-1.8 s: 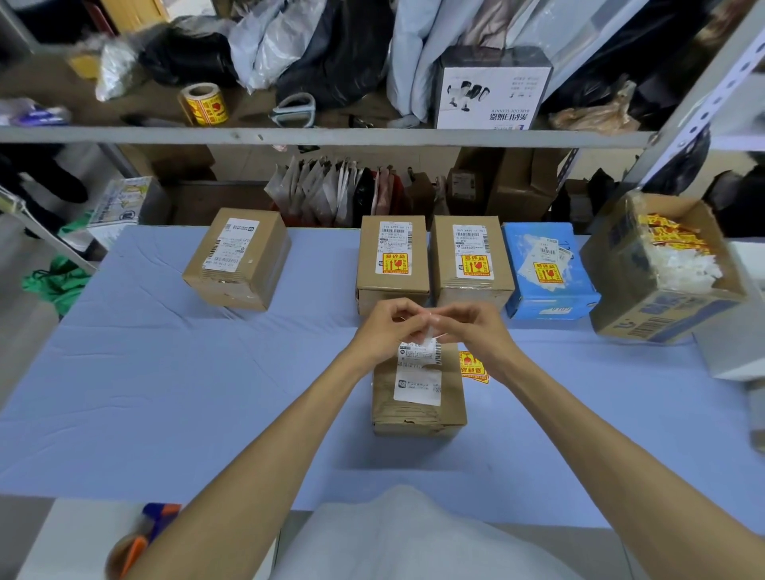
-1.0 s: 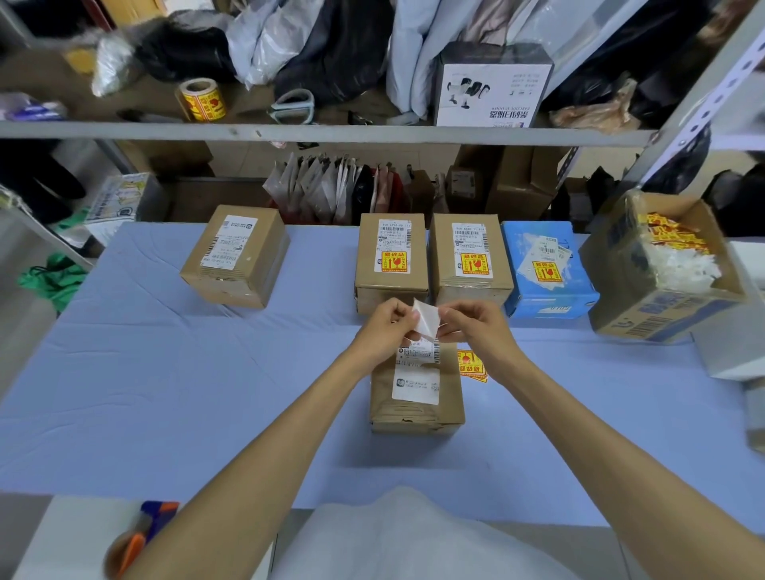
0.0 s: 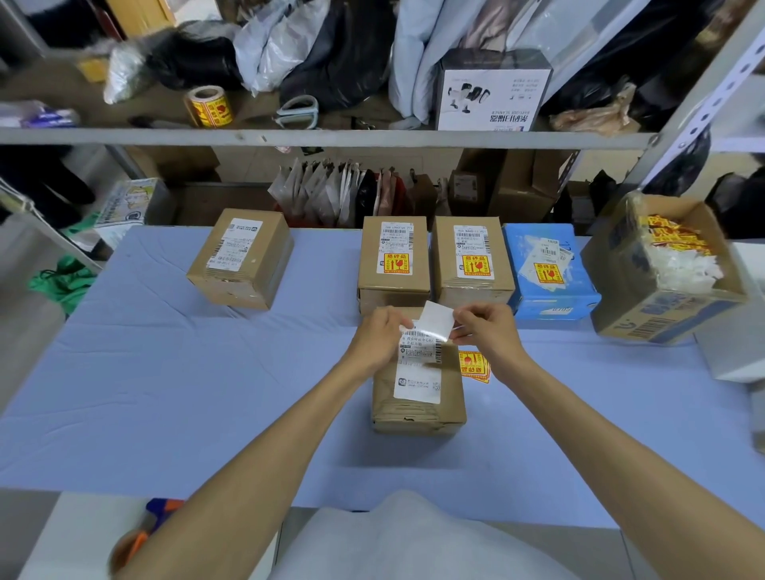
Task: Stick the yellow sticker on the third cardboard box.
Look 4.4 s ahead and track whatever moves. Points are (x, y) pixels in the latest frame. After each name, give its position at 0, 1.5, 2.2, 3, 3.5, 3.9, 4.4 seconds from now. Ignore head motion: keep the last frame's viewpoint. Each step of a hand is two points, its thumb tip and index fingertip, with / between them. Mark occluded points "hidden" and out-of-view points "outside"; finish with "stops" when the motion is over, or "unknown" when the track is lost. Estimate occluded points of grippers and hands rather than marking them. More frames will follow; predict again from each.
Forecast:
yellow fragile sticker: (435, 321) (425, 327) (419, 375) stops
left hand: (397, 309)/(410, 328) (421, 324)/(416, 316) (406, 377)/(404, 365) (413, 387)/(405, 368) (415, 379)/(402, 362) (412, 369)/(394, 357) (409, 359)/(394, 359)
right hand: (458, 312)/(450, 318) (438, 324)/(439, 325) (427, 383)/(437, 374) (420, 387)/(437, 378) (420, 383)/(438, 377) (412, 378)/(441, 371) (411, 365)/(443, 361)

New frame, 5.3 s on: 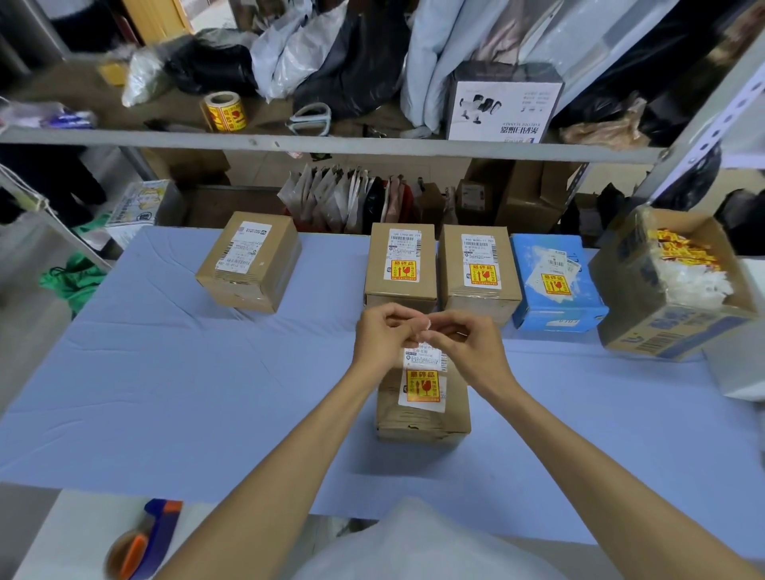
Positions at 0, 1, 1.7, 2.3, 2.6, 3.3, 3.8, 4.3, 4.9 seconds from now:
brown cardboard box with shipping label: (423, 386) (423, 386) (423, 386) (423, 386) (423, 386) (423, 386) (421, 374) (422, 375) (363, 372)
yellow fragile sticker: (422, 386) (422, 386) (422, 386) (422, 386) (422, 386) (422, 386) (422, 386) (422, 387) (365, 381)
white sticker backing paper: (424, 328) (483, 324) (542, 309) (698, 285) (712, 267) hidden hidden hidden hidden
left hand: (427, 316)/(423, 315) (485, 320)/(484, 309) (540, 312)/(540, 310) (681, 281)/(675, 268) (698, 272)/(688, 255) (507, 287)/(499, 274) (407, 350)/(383, 331) (411, 367)/(383, 350) (350, 364)/(324, 354)
right hand: (421, 331)/(420, 320) (481, 321)/(482, 317) (547, 307)/(554, 303) (709, 295)/(713, 285) (742, 263)/(747, 248) (541, 290)/(542, 270) (451, 365)/(462, 355) (429, 381)/(454, 352) (372, 367)/(390, 343)

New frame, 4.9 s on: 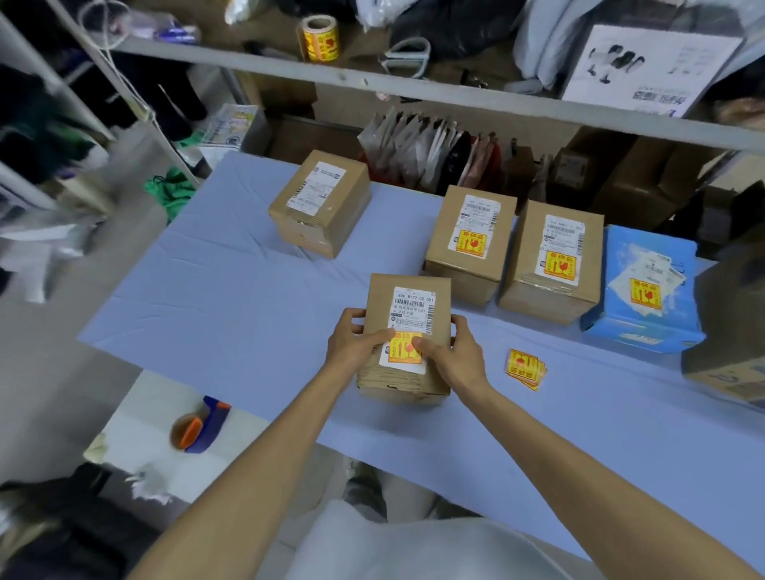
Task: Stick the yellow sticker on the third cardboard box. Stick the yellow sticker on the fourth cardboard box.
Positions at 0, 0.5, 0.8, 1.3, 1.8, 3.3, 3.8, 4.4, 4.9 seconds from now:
brown cardboard box with shipping label: (405, 338) (366, 280) (385, 228) (391, 218) (391, 218) (394, 227) stops
brown cardboard box with shipping label: (319, 203) (319, 203) (319, 203) (319, 203) (319, 203) (289, 225) (312, 273) (422, 335) (468, 364)
yellow fragile sticker: (405, 348) (366, 279) (383, 229) (389, 222) stops
left hand: (395, 328)/(371, 312) (351, 279)/(336, 255) (368, 240)/(363, 210) (374, 229)/(365, 198) (368, 221)/(362, 202) (262, 216)/(252, 179) (290, 282)/(263, 234) (399, 343)/(386, 297) (450, 371)/(438, 325)
right hand: (415, 337)/(439, 317) (371, 285)/(400, 269) (384, 239)/(406, 224) (388, 230)/(413, 213) (396, 233)/(411, 216) (281, 230)/(311, 191) (317, 303)/(336, 252) (433, 354)/(466, 322) (484, 383)/(516, 343)

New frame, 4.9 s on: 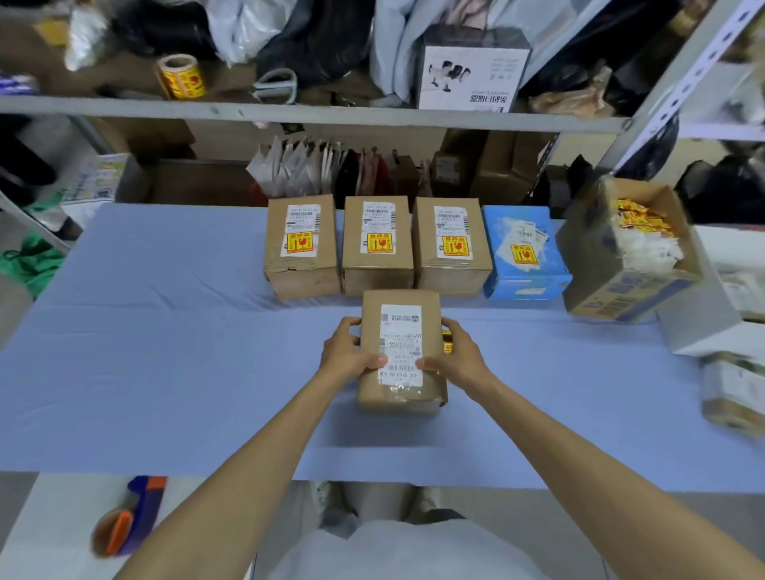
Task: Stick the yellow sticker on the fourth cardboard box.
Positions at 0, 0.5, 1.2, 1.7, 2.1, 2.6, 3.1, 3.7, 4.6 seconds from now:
yellow fragile sticker: hidden hidden (453, 341) (462, 343) (445, 289) (422, 273) (409, 283) (419, 281) (404, 289)
left hand: (386, 360)/(365, 322) (389, 338)/(362, 319) (388, 339)/(362, 319) (388, 339)/(362, 320) (427, 286)/(418, 267) (407, 297)/(408, 286) (401, 284)/(394, 280) (399, 280)/(403, 285) (405, 275)/(408, 283)
right hand: (418, 362)/(436, 319) (436, 337)/(438, 316) (453, 337)/(464, 328) (458, 340)/(471, 329) (444, 289)/(449, 288) (417, 275)/(416, 269) (409, 285)/(407, 278) (418, 279)/(411, 271) (409, 274)/(400, 280)

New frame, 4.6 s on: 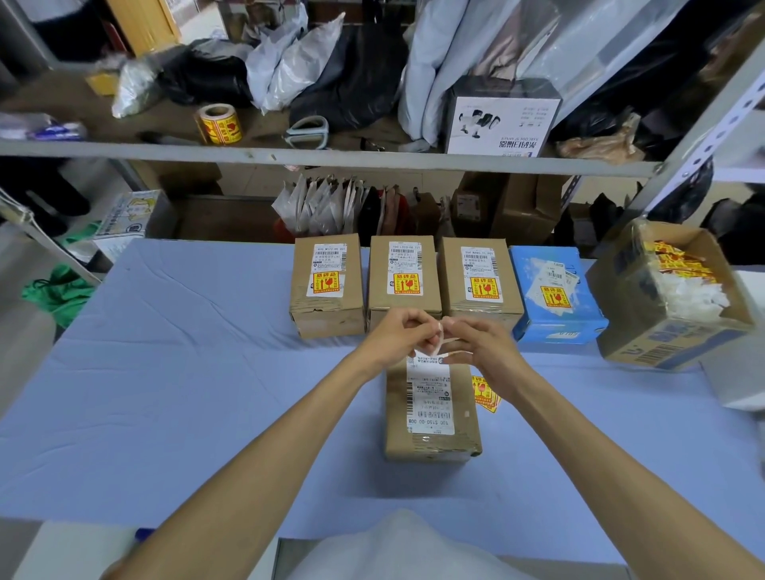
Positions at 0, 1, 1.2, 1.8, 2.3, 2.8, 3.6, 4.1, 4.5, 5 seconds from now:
white sticker backing paper: (436, 341) (433, 346) (430, 338) (397, 348) (398, 330) (430, 352) (401, 336) (396, 343) (397, 347) (390, 348)
left hand: (440, 324)/(443, 331) (456, 317)/(435, 340) (424, 322)/(423, 335) (387, 328)/(404, 332) (412, 321)/(414, 335) (465, 349)/(446, 342) (430, 336)/(425, 331) (425, 341)/(420, 334) (425, 346)/(421, 339) (416, 343)/(411, 336)
right hand: (444, 323)/(434, 328) (443, 326)/(433, 331) (448, 330)/(442, 332) (461, 330)/(456, 334) (460, 335)/(454, 342) (450, 342)/(444, 341) (453, 337)/(452, 337) (442, 341)/(447, 338) (438, 343)/(444, 337) (443, 347)/(449, 342)

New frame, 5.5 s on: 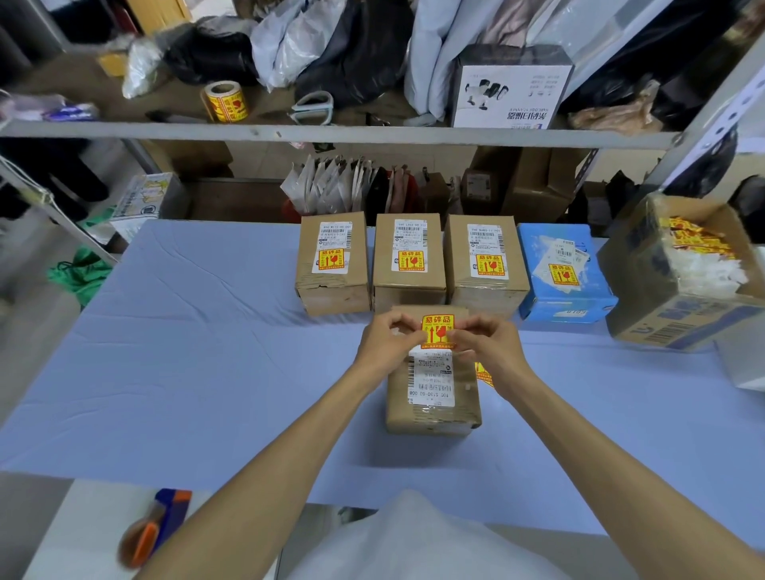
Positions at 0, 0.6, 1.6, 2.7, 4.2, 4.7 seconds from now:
yellow fragile sticker: (438, 331) (434, 369) (434, 376) stops
white sticker backing paper: hidden hidden hidden hidden (421, 324) (435, 306)
left hand: (427, 332)/(423, 329) (422, 379)/(418, 370) (419, 388)/(419, 379) (413, 355)/(401, 360) (420, 307)/(427, 314) (432, 304)/(431, 296)
right hand: (447, 334)/(453, 331) (443, 381)/(452, 372) (441, 389)/(452, 378) (443, 358)/(461, 363) (421, 317)/(417, 311) (440, 302)/(439, 293)

